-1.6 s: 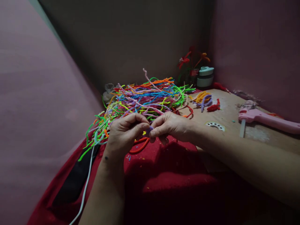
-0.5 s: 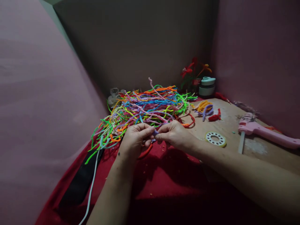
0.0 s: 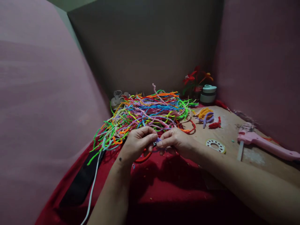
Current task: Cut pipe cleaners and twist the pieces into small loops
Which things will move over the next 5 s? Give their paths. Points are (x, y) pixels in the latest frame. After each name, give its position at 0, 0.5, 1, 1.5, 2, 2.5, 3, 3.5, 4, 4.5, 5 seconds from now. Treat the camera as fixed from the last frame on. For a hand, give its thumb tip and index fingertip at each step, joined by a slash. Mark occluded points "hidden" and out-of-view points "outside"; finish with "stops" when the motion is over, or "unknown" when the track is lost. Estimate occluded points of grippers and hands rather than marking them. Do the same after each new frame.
short purple pipe cleaner loop: (158, 141) (160, 131) (162, 128) (159, 132) (157, 140) (159, 129) (158, 130) (159, 132) stops
left hand: (158, 135)/(156, 138) (160, 137)/(158, 139) (159, 137)/(157, 143) (161, 132)/(160, 133) (160, 132)/(157, 138) (161, 137)/(156, 142) (160, 137)/(159, 138) (161, 130)/(159, 137) (162, 134)/(160, 135) (161, 133)/(159, 134) (161, 132)/(163, 136)
right hand: (157, 146)/(160, 150) (158, 136)/(161, 142) (159, 131)/(162, 137) (156, 140)/(159, 144) (158, 141)/(159, 147) (159, 136)/(161, 137) (158, 135)/(161, 139) (159, 138)/(162, 144) (159, 138)/(162, 143) (159, 139)/(162, 143) (157, 139)/(161, 144)

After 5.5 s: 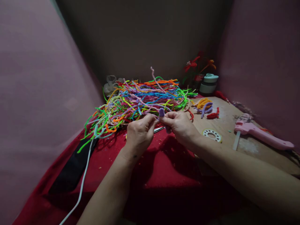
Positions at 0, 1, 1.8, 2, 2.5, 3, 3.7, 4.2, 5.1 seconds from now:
short purple pipe cleaner loop: (162, 116) (167, 112) (158, 122) (158, 124) (158, 123) (159, 125) (158, 127) stops
left hand: (158, 122)/(157, 126) (170, 124)/(167, 135) (159, 119)/(159, 119) (158, 120)/(158, 121) (155, 118)/(158, 120) (155, 123)/(157, 123) (160, 120)/(162, 121) (159, 123)/(160, 124) (157, 119)/(157, 119)
right hand: (158, 117)/(167, 124) (162, 112)/(166, 118) (157, 123)/(160, 126) (156, 124)/(162, 129) (157, 123)/(161, 128) (161, 126)/(163, 128) (159, 128)/(162, 130) (155, 130)/(159, 132) (153, 128)/(158, 132)

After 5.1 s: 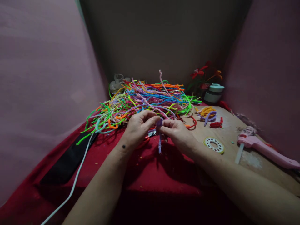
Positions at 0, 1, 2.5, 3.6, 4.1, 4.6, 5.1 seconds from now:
short purple pipe cleaner loop: (159, 130) (162, 127) (170, 116) (162, 119) stops
left hand: (161, 120)/(160, 120) (165, 122)/(164, 123) (168, 128)/(163, 134) (166, 124)/(164, 125) (165, 123)/(161, 128) (162, 124)/(161, 126) (163, 124)/(160, 124)
right hand: (157, 128)/(160, 133) (163, 127)/(164, 133) (166, 115)/(170, 121) (164, 120)/(163, 122) (164, 118)/(161, 125) (163, 120)/(163, 124) (163, 123)/(162, 128)

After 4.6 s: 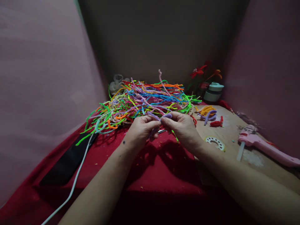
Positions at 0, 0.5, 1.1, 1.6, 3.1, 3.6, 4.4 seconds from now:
short purple pipe cleaner loop: (162, 118) (162, 119) (165, 119) (164, 120) (166, 117) (167, 116) (154, 118)
left hand: (162, 123)/(161, 126) (163, 123)/(160, 123) (161, 122)/(160, 125) (162, 125)/(160, 129) (161, 125)/(162, 131) (160, 128)/(161, 132) (157, 115)/(156, 123)
right hand: (162, 119)/(163, 123) (163, 123)/(162, 128) (162, 121)/(164, 126) (164, 122)/(164, 126) (163, 120)/(166, 123) (163, 117)/(165, 122) (156, 129)/(156, 133)

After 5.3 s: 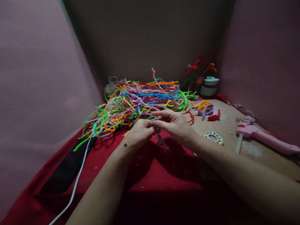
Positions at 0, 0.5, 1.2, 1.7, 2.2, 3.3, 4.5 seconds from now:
short purple pipe cleaner loop: (159, 134) (161, 128) (166, 115) (165, 114) (164, 114) (209, 110) (209, 110)
left hand: (162, 130)/(160, 134) (166, 129)/(161, 134) (167, 129)/(165, 137) (164, 127)/(160, 133) (164, 125)/(160, 132) (195, 97)/(191, 102) (150, 110)/(149, 116)
right hand: (154, 121)/(152, 117) (163, 112)/(164, 117) (161, 112)/(165, 117) (164, 109)/(167, 112) (161, 111)/(164, 117) unknown

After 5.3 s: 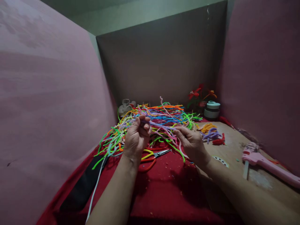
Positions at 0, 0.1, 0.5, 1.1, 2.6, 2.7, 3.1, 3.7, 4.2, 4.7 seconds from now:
long purple pipe cleaner: (161, 126) (161, 125) (142, 127) (147, 130) (161, 118) (161, 117) (161, 116) (161, 122) hidden hidden
scissors with yellow and orange handles: (153, 156) (153, 156) (153, 156) (153, 156) (155, 138) (160, 138) (159, 137) (160, 137) (161, 140) (162, 140)
left hand: (139, 117)/(143, 117) (135, 116)/(140, 116) (129, 116)/(130, 116) (131, 118)/(134, 119) (155, 145)/(158, 140) (156, 143)/(161, 136) (156, 140)/(161, 134) (157, 140)/(160, 134) (159, 143)/(163, 141) (157, 144)/(163, 139)
right hand: (174, 132)/(169, 131) (176, 128)/(173, 131) (170, 134)/(173, 140) (171, 144)/(169, 145) (179, 128)/(178, 126) (178, 130)/(178, 128) (176, 132)/(176, 130) (178, 134)/(178, 131) (178, 134)/(180, 132) (177, 135)/(180, 135)

